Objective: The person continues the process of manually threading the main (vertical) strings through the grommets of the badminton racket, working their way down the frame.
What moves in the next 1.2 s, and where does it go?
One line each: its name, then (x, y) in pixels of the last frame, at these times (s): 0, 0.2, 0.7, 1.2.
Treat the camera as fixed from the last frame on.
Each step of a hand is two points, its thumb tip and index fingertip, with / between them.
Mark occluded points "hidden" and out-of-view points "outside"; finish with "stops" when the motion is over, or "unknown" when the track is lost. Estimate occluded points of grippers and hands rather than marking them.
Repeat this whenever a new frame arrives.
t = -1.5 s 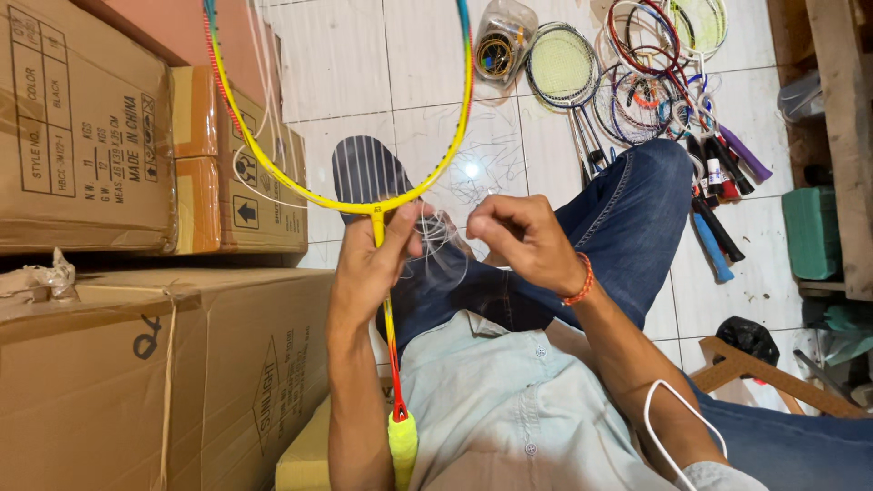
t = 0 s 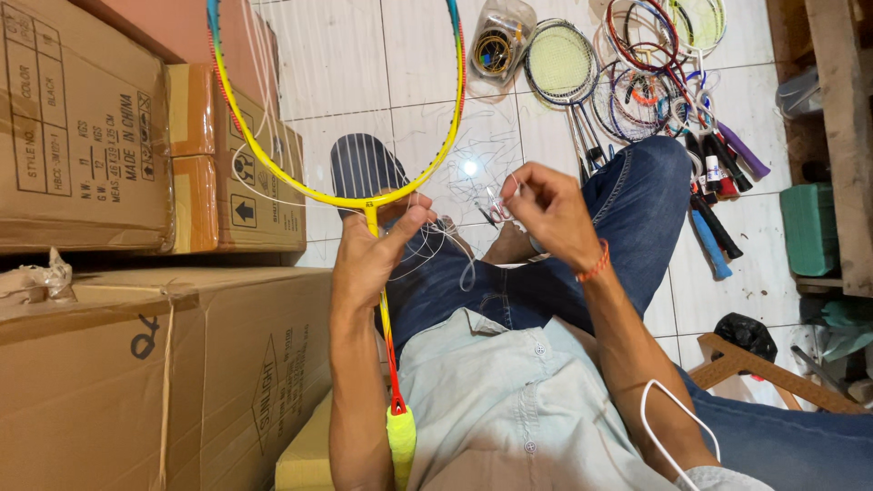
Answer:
yellow badminton racket: (370, 205) (381, 205) (347, 208) (374, 209)
white racket string: (447, 241) (441, 247) (424, 238) (436, 245)
left hand: (424, 207)/(424, 196) (440, 215)/(432, 200) (393, 208)/(397, 209) (422, 208)/(422, 206)
right hand: (507, 201)/(499, 190) (457, 242)/(459, 228) (514, 183)/(506, 183) (483, 218)/(469, 209)

